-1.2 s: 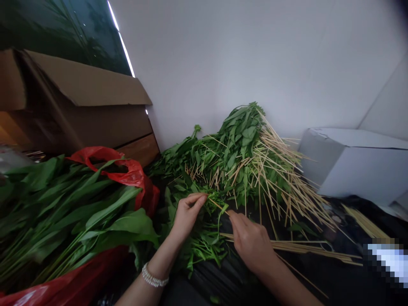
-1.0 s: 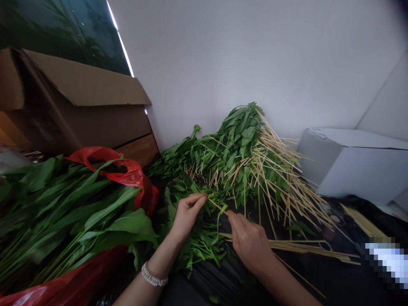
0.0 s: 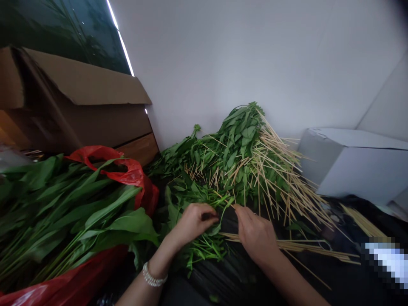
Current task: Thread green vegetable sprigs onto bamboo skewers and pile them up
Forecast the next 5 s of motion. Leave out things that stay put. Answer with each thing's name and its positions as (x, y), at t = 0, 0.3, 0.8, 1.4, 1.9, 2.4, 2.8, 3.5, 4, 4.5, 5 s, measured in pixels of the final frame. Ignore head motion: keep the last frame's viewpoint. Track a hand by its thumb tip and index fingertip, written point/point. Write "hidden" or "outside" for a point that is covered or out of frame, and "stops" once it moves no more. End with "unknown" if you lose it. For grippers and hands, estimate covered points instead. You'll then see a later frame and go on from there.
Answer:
bamboo skewer with green sprigs: (228, 203) (248, 192) (246, 195) (242, 195) (240, 196) (240, 195) (239, 197) stops
green vegetable sprig: (222, 202) (242, 191) (239, 192) hidden hidden hidden hidden hidden hidden hidden hidden
left hand: (218, 218)/(218, 220) (214, 221)/(218, 218) (209, 204)/(212, 202) (208, 206)/(207, 207) (200, 215)/(207, 204) (201, 200)/(203, 201) (203, 209)/(214, 202) (203, 205)/(208, 199) (195, 193)/(195, 193) (207, 201)/(211, 199) (209, 196)/(213, 196)
right hand: (241, 213)/(234, 207) (258, 205)/(252, 197) (257, 208)/(250, 201) (252, 207)/(247, 201) (250, 207)/(244, 202) (250, 207)/(245, 202) (248, 208)/(243, 203) stops

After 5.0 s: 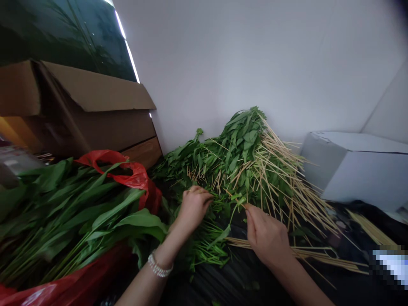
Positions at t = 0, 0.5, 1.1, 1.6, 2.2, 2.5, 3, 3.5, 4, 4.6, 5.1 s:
bamboo skewer with green sprigs: (239, 201) (240, 200) (241, 199) (239, 202) (229, 208) (229, 208) (229, 213) (228, 205) (221, 205) stops
long-leaved green vegetable sprig: (210, 201) (211, 190) (155, 179) (212, 201) (213, 204) (213, 205) (224, 219) (207, 201) (200, 201) (201, 202) (202, 206)
left hand: (211, 200)/(215, 200) (206, 186)/(207, 183) (132, 156)/(132, 159) (212, 195)/(213, 192) (211, 198)/(214, 195) (210, 200)/(214, 196) (224, 220)/(231, 216) (200, 197)/(202, 196) (197, 193)/(197, 187) (197, 193)/(199, 189) (201, 194)/(200, 192)
right hand: (249, 214)/(244, 208) (251, 212)/(245, 207) (252, 212)/(245, 207) (249, 213)/(244, 210) (242, 220)/(234, 212) (242, 218)/(235, 212) (240, 220)/(234, 222) (247, 215)/(242, 212) (240, 219)/(231, 211) stops

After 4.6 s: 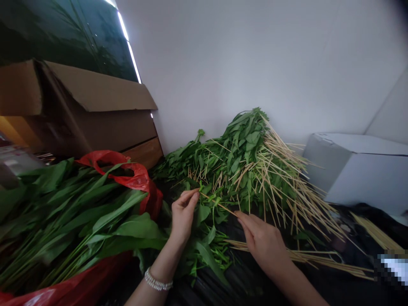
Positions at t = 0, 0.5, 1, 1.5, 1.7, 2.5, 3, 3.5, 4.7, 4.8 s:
bamboo skewer with green sprigs: (223, 207) (223, 209) (222, 213) (244, 193) (257, 190) (245, 193) (243, 195) (241, 195) stops
long-leaved green vegetable sprig: (203, 204) (204, 208) (206, 211) (225, 190) (238, 183) hidden hidden hidden hidden hidden
left hand: (199, 194)/(201, 190) (203, 196)/(202, 193) (192, 186)/(203, 197) (187, 189)/(190, 187) (201, 200)/(201, 203) (204, 213)/(197, 188) (203, 253)/(213, 257) (218, 260)/(209, 266) (215, 254)/(210, 249) (215, 258)/(211, 253)
right hand: (244, 222)/(234, 213) (243, 223)/(233, 215) (243, 227)/(231, 217) (261, 214)/(252, 203) (270, 207)/(263, 197) (263, 210)/(255, 200) (260, 212)/(252, 201) (259, 212)/(252, 202) (255, 212)/(249, 203) (255, 213)/(249, 204)

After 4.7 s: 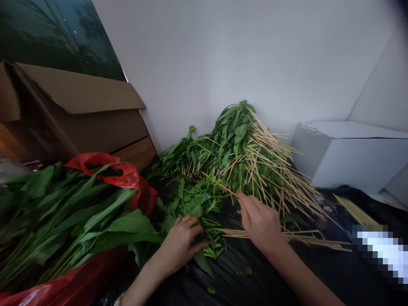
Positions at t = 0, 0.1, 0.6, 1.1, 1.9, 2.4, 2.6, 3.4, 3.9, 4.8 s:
bamboo skewer with green sprigs: (227, 189) (227, 189) (227, 189) (222, 190) (216, 197) (209, 205) (212, 201) (210, 202) (209, 203) (209, 206)
green vegetable sprig: (199, 240) (198, 240) (190, 231) (183, 190) (187, 199) (189, 203) (190, 200) (183, 195) (183, 196) (186, 200)
left hand: (208, 243)/(203, 239) (207, 246)/(203, 242) (200, 216)/(199, 220) (184, 188)/(184, 184) (187, 197)/(186, 187) (187, 201)/(185, 194) (190, 204)/(187, 202) (183, 194)/(182, 188) (184, 196)/(181, 190) (184, 197)/(183, 194)
right hand: (241, 201)/(236, 193) (241, 201)/(236, 194) (241, 201)/(236, 194) (240, 204)/(234, 196) (235, 210)/(227, 201) (231, 216)/(222, 207) (235, 212)/(226, 205) (231, 214)/(223, 206) (231, 215)/(222, 207) (231, 217)/(221, 209)

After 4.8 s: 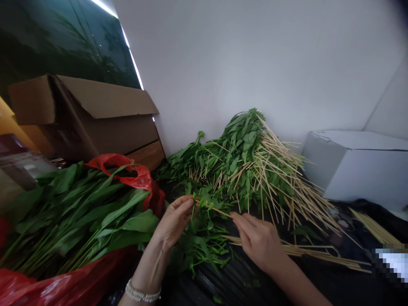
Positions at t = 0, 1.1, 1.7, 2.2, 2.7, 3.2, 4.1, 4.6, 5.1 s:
bamboo skewer with green sprigs: (218, 211) (224, 203) (229, 201) (218, 208) (218, 208) (217, 209) (228, 197) stops
green vegetable sprig: hidden (223, 254) (197, 221) (197, 222) (197, 222) (199, 221) hidden hidden hidden
green vegetable sprig: hidden hidden hidden hidden hidden hidden hidden (214, 257) (187, 201)
left hand: (194, 201)/(192, 198) (224, 251)/(226, 254) (193, 193)/(194, 187) (195, 198)/(192, 193) (194, 199)/(192, 193) (196, 200)/(192, 193) (222, 248)/(228, 253) (213, 246)/(219, 252) (186, 198)/(184, 192)
right hand: (240, 223)/(229, 215) (246, 217)/(236, 208) (247, 214)/(239, 207) (241, 222)/(231, 213) (240, 222)/(231, 213) (238, 223)/(230, 214) (247, 214)/(239, 204) (245, 215)/(238, 206) (245, 216)/(237, 207)

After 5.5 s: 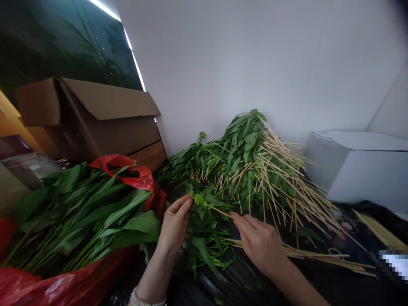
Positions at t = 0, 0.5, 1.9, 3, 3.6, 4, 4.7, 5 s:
bamboo skewer with green sprigs: (217, 210) (217, 210) (219, 208) (224, 152) (196, 130) (198, 131) (203, 144) (199, 144)
left hand: (193, 201)/(190, 195) (193, 201)/(189, 195) (214, 217)/(208, 187) (209, 209)/(206, 197) (207, 212)/(210, 201) (203, 212)/(209, 200) (202, 210)/(207, 200) (202, 206)/(207, 201)
right hand: (240, 225)/(230, 215) (240, 224)/(230, 215) (238, 223)/(230, 213) (249, 176)/(246, 170) (214, 141)/(208, 137) (203, 141)/(206, 137) (205, 150)/(207, 145) (208, 147)/(208, 148)

